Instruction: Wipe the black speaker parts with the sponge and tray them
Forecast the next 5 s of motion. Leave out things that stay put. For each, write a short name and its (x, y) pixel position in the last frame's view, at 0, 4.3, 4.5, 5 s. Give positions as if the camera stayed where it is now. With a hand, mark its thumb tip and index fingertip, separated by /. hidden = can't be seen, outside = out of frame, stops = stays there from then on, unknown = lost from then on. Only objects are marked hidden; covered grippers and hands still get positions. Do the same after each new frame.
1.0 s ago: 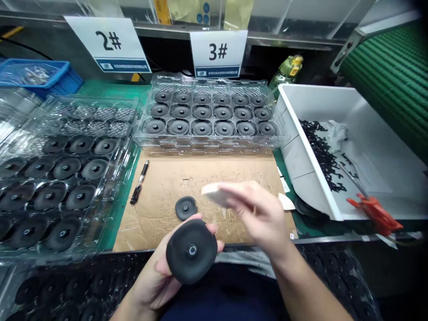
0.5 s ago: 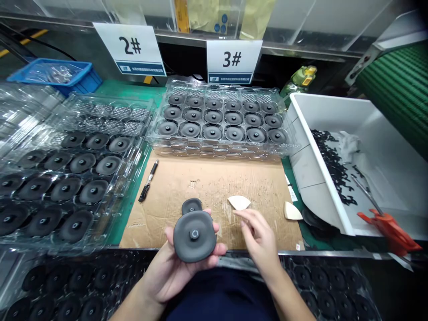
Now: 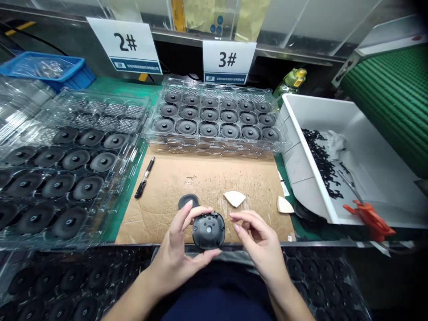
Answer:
black speaker part: (209, 230) (212, 234) (206, 240) (188, 220)
right hand: (236, 226)/(229, 217) (208, 240)/(201, 213) (202, 263)/(205, 212) (236, 195)/(231, 187)

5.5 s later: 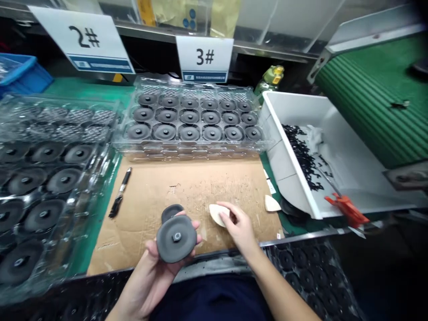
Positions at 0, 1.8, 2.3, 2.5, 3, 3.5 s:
black speaker part: outside outside (425, 65) outside (232, 216) (218, 227)
right hand: (221, 214)/(216, 206) outside (422, 42)/outside (410, 50)/outside (234, 234)/(227, 195) (228, 239)/(219, 201)

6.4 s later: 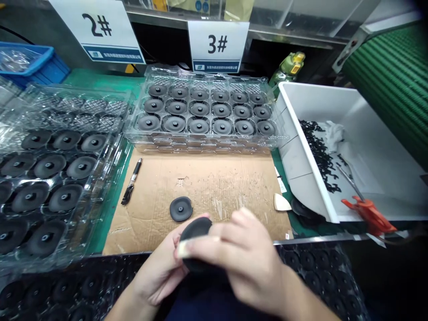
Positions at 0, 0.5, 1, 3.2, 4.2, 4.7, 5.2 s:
white wedge sponge: (187, 248) (219, 228) (187, 266) (182, 266) (171, 233) (186, 256) (224, 213)
black speaker part: (198, 250) (192, 238) (192, 241) (198, 280) (184, 269) (196, 269) (195, 257)
right hand: (229, 254)/(198, 249) (226, 226)/(218, 219) (201, 280)/(177, 266) (216, 279)/(185, 274) (196, 266)/(174, 239) (207, 268)/(174, 276) (230, 216)/(219, 206)

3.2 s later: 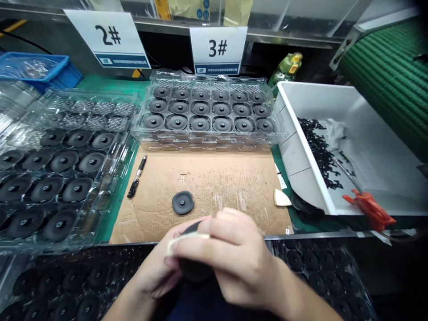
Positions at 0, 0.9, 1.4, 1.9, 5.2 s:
white wedge sponge: (182, 242) (173, 212) (186, 232) (223, 205) (179, 232)
black speaker part: (196, 254) (183, 243) (195, 246) (194, 235) (201, 219)
left hand: (187, 251)/(208, 216) (185, 237)/(197, 212) (184, 243)/(203, 211) (173, 246)/(201, 211) (195, 235)/(200, 205)
right hand: (212, 250)/(184, 246) (194, 237)/(175, 215) (203, 239)/(174, 246) (229, 206)/(219, 197) (216, 252)/(195, 230)

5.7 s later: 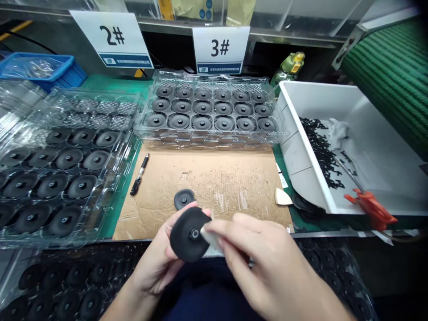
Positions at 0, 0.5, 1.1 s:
white wedge sponge: (211, 236) (169, 234) (220, 194)
black speaker part: (192, 234) (188, 247) (183, 229)
left hand: (184, 246)/(194, 205) (188, 233)/(198, 212) (163, 220)/(191, 204)
right hand: (219, 242)/(199, 230) (198, 227)/(172, 226) (230, 210)/(219, 202)

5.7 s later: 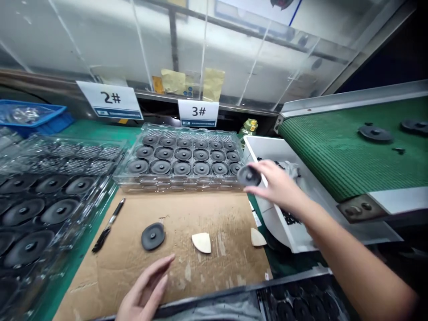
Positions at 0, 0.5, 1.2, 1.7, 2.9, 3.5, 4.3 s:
white wedge sponge: (202, 242) (202, 242) (177, 277) (137, 288) (172, 302) (207, 258) (191, 305)
black speaker part: (249, 176) (169, 286) (137, 278) (143, 275) (193, 319) (192, 300) (158, 288)
left hand: (167, 276)/(172, 258) (151, 294)/(166, 253) (118, 284)/(139, 256) (145, 276)/(152, 249) (200, 300)/(209, 290) (181, 295)/(200, 268) (153, 300)/(160, 257)
right hand: (246, 192)/(248, 171) (180, 296)/(189, 242) (185, 274)/(179, 263) (140, 301)/(117, 293) (201, 295)/(183, 284) (209, 265)/(207, 246) (198, 308)/(181, 290)

